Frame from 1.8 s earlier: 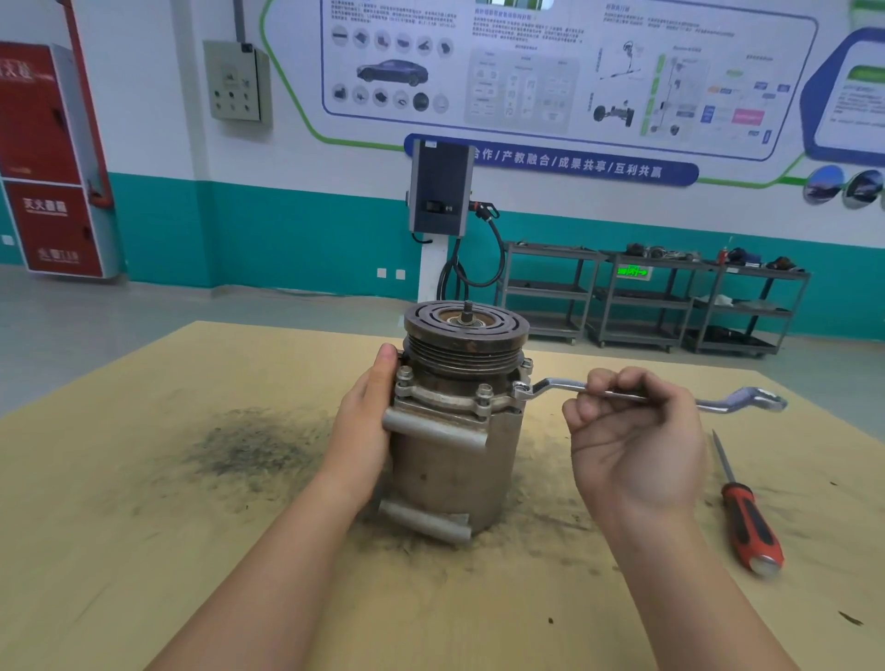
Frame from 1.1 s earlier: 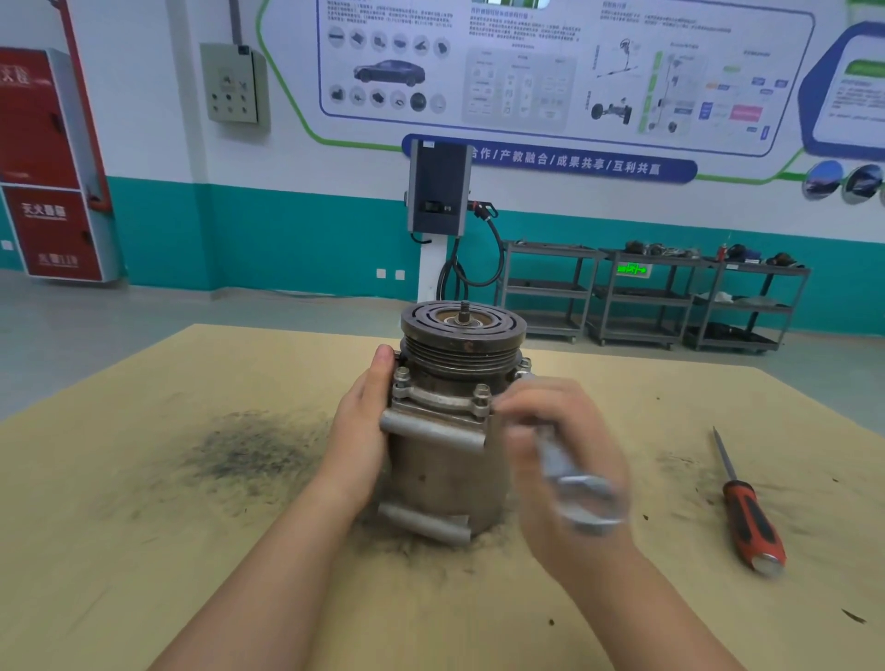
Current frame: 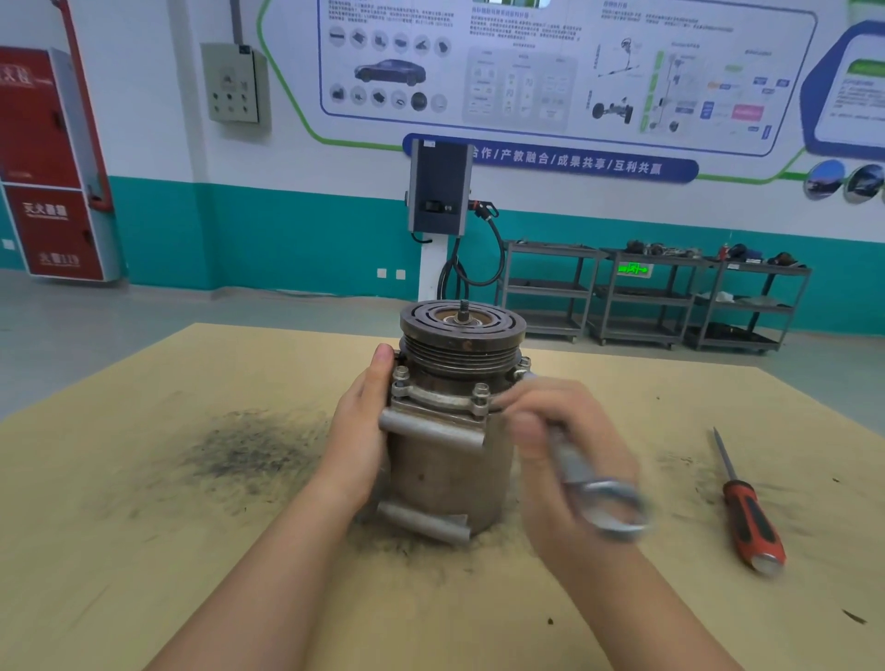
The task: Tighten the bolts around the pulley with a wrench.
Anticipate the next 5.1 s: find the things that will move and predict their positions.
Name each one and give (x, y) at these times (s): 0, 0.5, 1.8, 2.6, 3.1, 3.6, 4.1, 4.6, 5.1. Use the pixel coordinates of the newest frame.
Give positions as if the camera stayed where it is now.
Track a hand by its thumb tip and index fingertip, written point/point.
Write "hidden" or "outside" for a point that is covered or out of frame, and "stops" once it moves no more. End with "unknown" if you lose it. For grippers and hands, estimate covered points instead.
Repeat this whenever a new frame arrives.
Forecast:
silver offset ring wrench: (564, 450) (650, 398) (658, 433) (653, 409) (685, 398) (667, 411) (633, 367) (552, 476) (721, 347)
metal compressor with pulley: (454, 422) (455, 422) (454, 421) (453, 422) (471, 428) (469, 430) (467, 431) stops
left hand: (385, 347)/(432, 364) (384, 349)/(430, 360) (385, 347)/(432, 361) (403, 335)/(446, 345) (400, 367)/(411, 357) (386, 352)/(429, 352) (398, 351)/(430, 340) (413, 347)/(426, 339) (403, 360)/(425, 339)
right hand: (527, 398)/(501, 416) (623, 375)/(616, 386) (647, 377)/(624, 423) (637, 359)/(602, 372) (663, 355)/(654, 357) (641, 369)/(641, 375) (609, 338)/(603, 341) (512, 438)/(502, 442) (696, 326)/(689, 315)

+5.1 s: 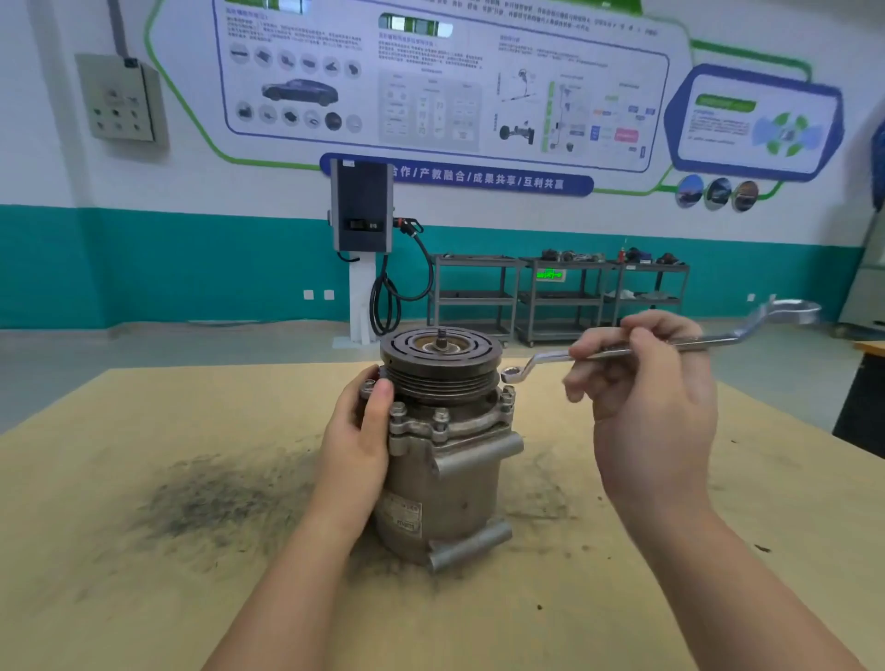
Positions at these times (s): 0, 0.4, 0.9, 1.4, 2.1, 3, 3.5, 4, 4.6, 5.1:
silver offset ring wrench: (655, 347) (570, 366) (554, 384) (569, 486) (602, 397) (602, 461) (547, 449) (604, 402) (587, 384) (601, 417)
left hand: (381, 386)/(392, 363) (360, 373)/(401, 383) (361, 370)/(395, 385) (357, 385)/(387, 389) (359, 377)/(389, 376) (360, 376)/(390, 378) (364, 377)/(394, 386) (359, 377)/(390, 381) stops
right hand: (634, 332)/(630, 324) (562, 356)/(566, 355) (545, 375)/(551, 369) (535, 441)/(512, 441) (590, 387)/(586, 373) (583, 422)/(569, 423) (500, 397)/(498, 395) (604, 386)/(582, 371) (570, 350)/(551, 357) (579, 373)/(568, 382)

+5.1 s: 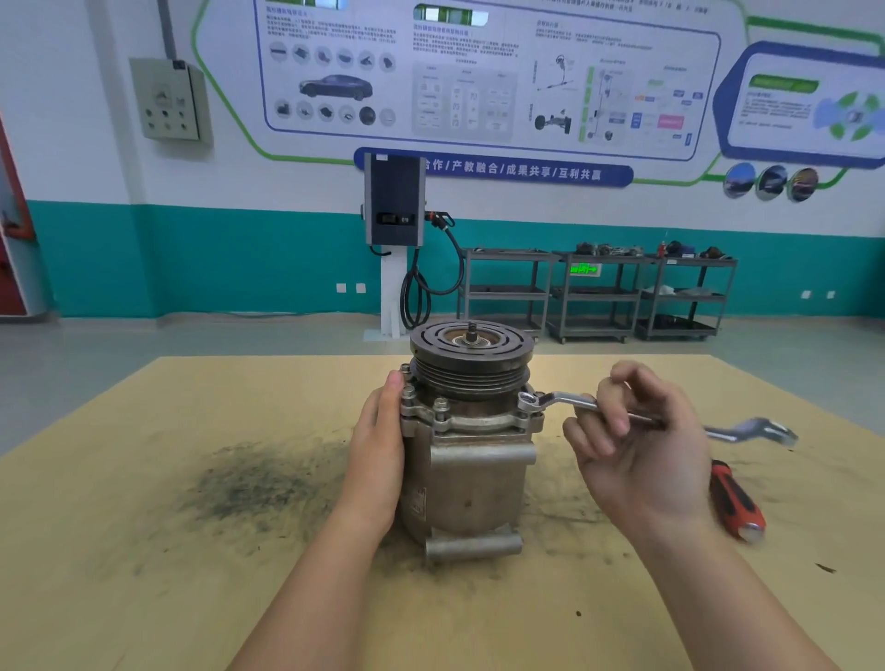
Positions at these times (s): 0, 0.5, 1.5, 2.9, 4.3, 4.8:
silver offset ring wrench: (653, 419) (422, 423) (632, 407) (652, 480) (439, 446) (674, 392)
left hand: (396, 372)/(425, 379) (410, 398)/(418, 384) (399, 373)/(429, 376) (397, 370)/(425, 379) (402, 373)/(419, 380) (397, 368)/(428, 378)
right hand: (628, 372)/(616, 381) (417, 419)/(422, 410) (638, 366)/(631, 402) (622, 425)/(605, 467) (424, 439)/(433, 442) (644, 362)/(605, 376)

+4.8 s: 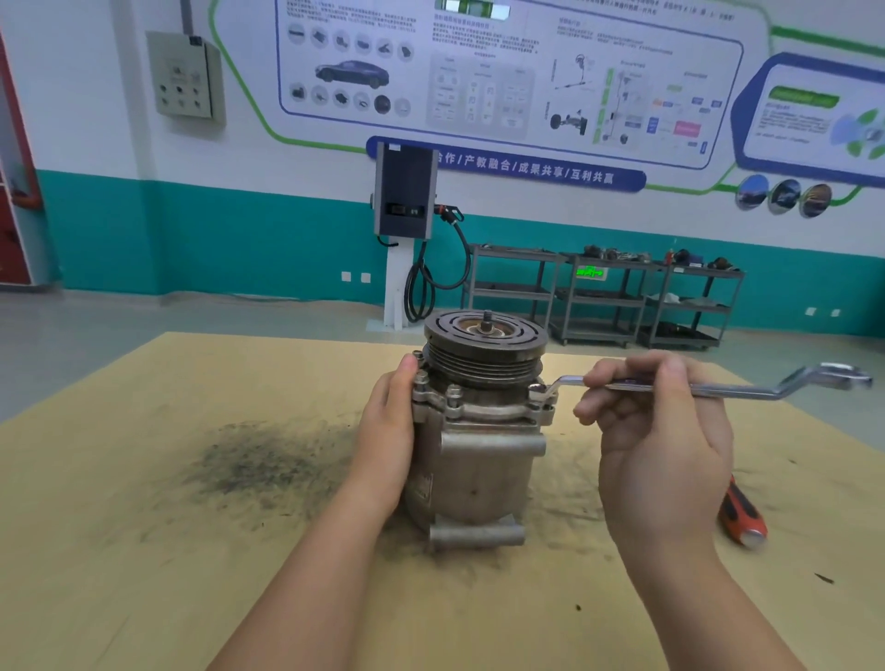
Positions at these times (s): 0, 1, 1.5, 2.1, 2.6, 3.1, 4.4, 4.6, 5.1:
silver offset ring wrench: (694, 390) (695, 414) (642, 382) (451, 435) (662, 394) (671, 475) (656, 411) (618, 499) (703, 394)
right hand: (664, 359)/(625, 370) (644, 365)/(612, 367) (624, 374)/(625, 366) (454, 420)/(458, 410) (634, 383)/(638, 366) (618, 418)/(618, 413) (637, 377)/(628, 376) (571, 435)/(560, 442) (656, 375)/(619, 376)

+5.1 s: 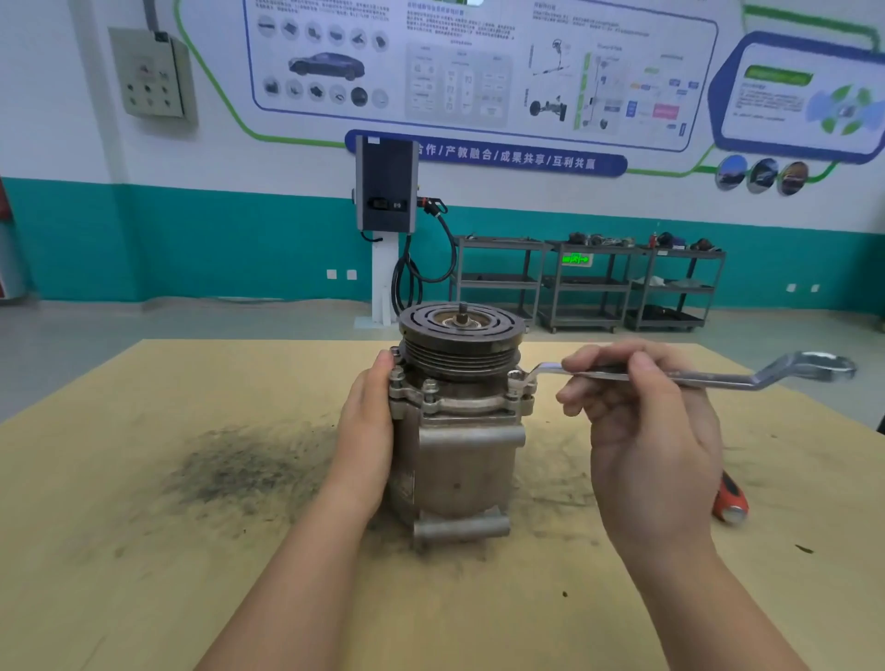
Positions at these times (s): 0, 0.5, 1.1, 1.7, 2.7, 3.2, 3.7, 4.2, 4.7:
silver offset ring wrench: (675, 378) (635, 404) (580, 428) (638, 376) (429, 398) (666, 400) (635, 366) (638, 466) (548, 379)
left hand: (381, 354)/(412, 360) (389, 353)/(419, 358) (401, 350)/(419, 356) (386, 352)/(413, 353) (392, 375)/(405, 366) (387, 349)/(417, 360) (386, 355)/(414, 358) (387, 350)/(415, 355) (393, 345)/(417, 363)
right hand: (629, 361)/(592, 363) (617, 386)/(620, 385) (533, 390)/(530, 376) (607, 368)/(610, 355) (398, 377)/(425, 405) (669, 345)/(619, 367) (611, 324)/(601, 347) (586, 408)/(573, 447) (510, 347)/(488, 386)

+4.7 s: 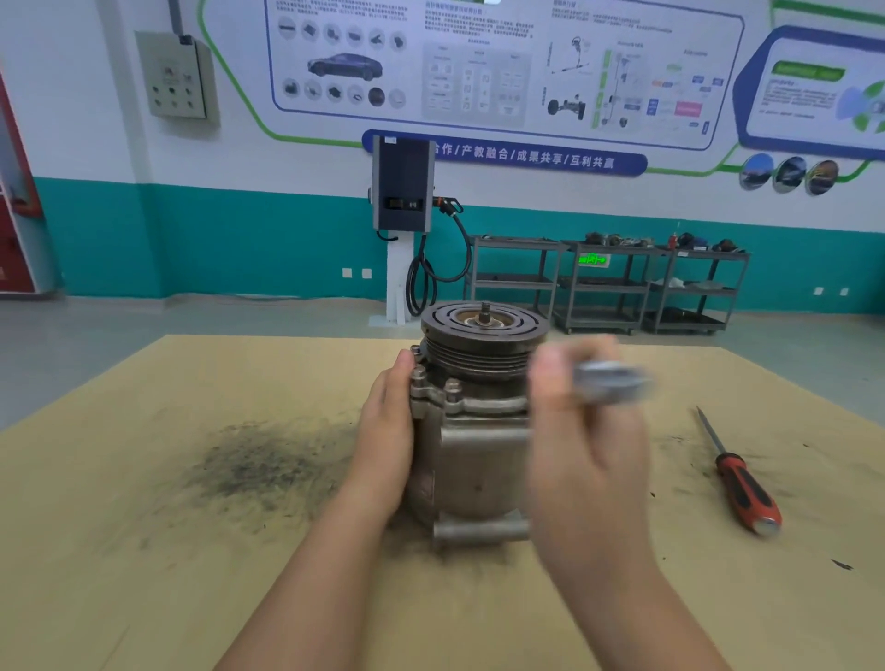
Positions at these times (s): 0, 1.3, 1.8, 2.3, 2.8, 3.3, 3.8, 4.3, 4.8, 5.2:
silver offset ring wrench: (581, 380) (655, 359) (636, 351) (640, 371) (640, 364) (621, 337) (488, 362) (612, 284) (594, 324) (621, 341)
metal compressor with pulley: (478, 422) (478, 425) (476, 425) (479, 423) (482, 420) (472, 366) (470, 366) (474, 365) (475, 372) (475, 374)
left hand: (414, 343)/(436, 362) (407, 350)/(430, 353) (405, 346)/(422, 352) (422, 349)/(429, 347) (498, 415)/(399, 306) (495, 348)/(415, 294) (496, 355)/(427, 298) (483, 357)/(447, 317) (483, 361)/(440, 307) (488, 358)/(431, 307)
right hand: (541, 347)/(516, 387) (664, 323)/(632, 341) (640, 318)/(617, 337) (642, 339)/(625, 354) (637, 336)/(621, 349) (604, 313)/(586, 321) (469, 338)/(480, 354) (593, 267)/(612, 240) (588, 316)/(595, 309) (625, 308)/(606, 325)

